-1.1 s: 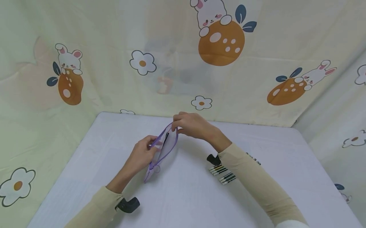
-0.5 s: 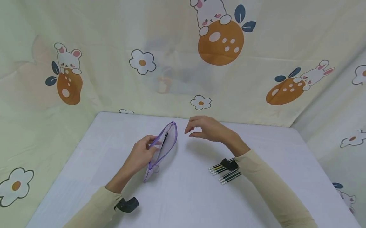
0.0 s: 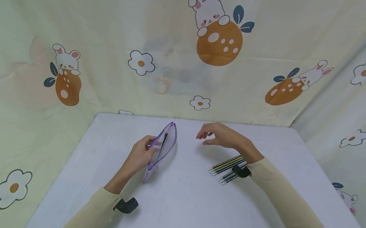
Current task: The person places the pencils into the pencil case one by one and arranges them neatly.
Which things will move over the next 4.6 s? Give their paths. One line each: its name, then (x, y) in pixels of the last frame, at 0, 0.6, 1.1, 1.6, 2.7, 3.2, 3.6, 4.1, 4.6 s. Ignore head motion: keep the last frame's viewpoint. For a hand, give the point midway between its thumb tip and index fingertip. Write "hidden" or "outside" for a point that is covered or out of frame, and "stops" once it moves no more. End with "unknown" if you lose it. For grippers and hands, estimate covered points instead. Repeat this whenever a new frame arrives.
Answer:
black pencil: (227, 162) (227, 162) (227, 162) (227, 162) (226, 161) (226, 160) (225, 159) (223, 156) (219, 150)
right hand: (205, 142) (221, 146) (231, 149) (237, 152) (240, 155) (240, 155) (239, 154) (235, 151) (231, 146)

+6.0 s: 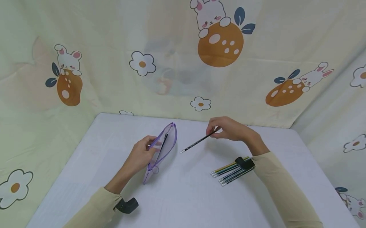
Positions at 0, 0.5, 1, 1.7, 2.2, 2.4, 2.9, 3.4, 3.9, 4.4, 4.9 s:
black pencil: (200, 141) (194, 139) (187, 138) (180, 139) (174, 141) (172, 143) (169, 146) (167, 148) (162, 148) stops
right hand: (214, 137) (209, 134) (202, 132) (196, 130) (190, 130) (187, 131) (183, 134) (180, 137) (181, 130) (194, 133) (209, 141)

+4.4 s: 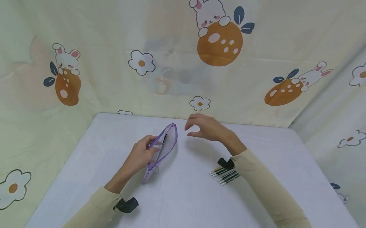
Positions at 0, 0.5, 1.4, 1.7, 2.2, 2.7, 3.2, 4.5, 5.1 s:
yellow pencil: (218, 170) (218, 170) (218, 170) (218, 170) (225, 165) (224, 162) (221, 160) (219, 153) (213, 144)
right hand: (193, 133) (208, 140) (229, 150) (235, 154) (238, 156) (239, 156) (239, 156) (237, 149) (229, 143)

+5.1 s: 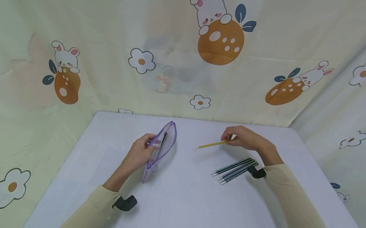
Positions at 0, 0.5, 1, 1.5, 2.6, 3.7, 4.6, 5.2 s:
yellow pencil: (214, 144) (208, 141) (201, 137) (191, 136) (172, 140) (165, 148) (162, 146) (162, 146)
right hand: (229, 143) (221, 138) (214, 133) (205, 130) (189, 129) (178, 138) (191, 138) (209, 146)

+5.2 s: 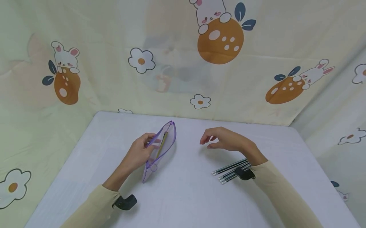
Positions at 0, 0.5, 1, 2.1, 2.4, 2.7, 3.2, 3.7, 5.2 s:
teal pencil: (230, 165) (230, 165) (230, 165) (228, 164) (229, 164) (229, 162) (226, 156) (219, 148) (187, 138)
right hand: (210, 145) (222, 150) (237, 155) (244, 157) (245, 157) (245, 156) (241, 151) (232, 144) (203, 132)

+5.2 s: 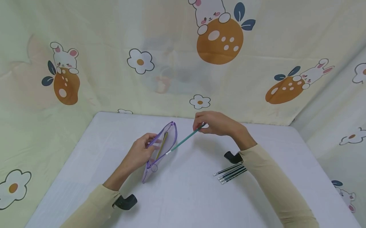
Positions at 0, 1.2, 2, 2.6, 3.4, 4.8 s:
teal pencil: (186, 139) (168, 144) (163, 146) (161, 149) stops
right hand: (202, 132) (184, 133) (175, 136) (183, 137) (208, 146) (240, 159)

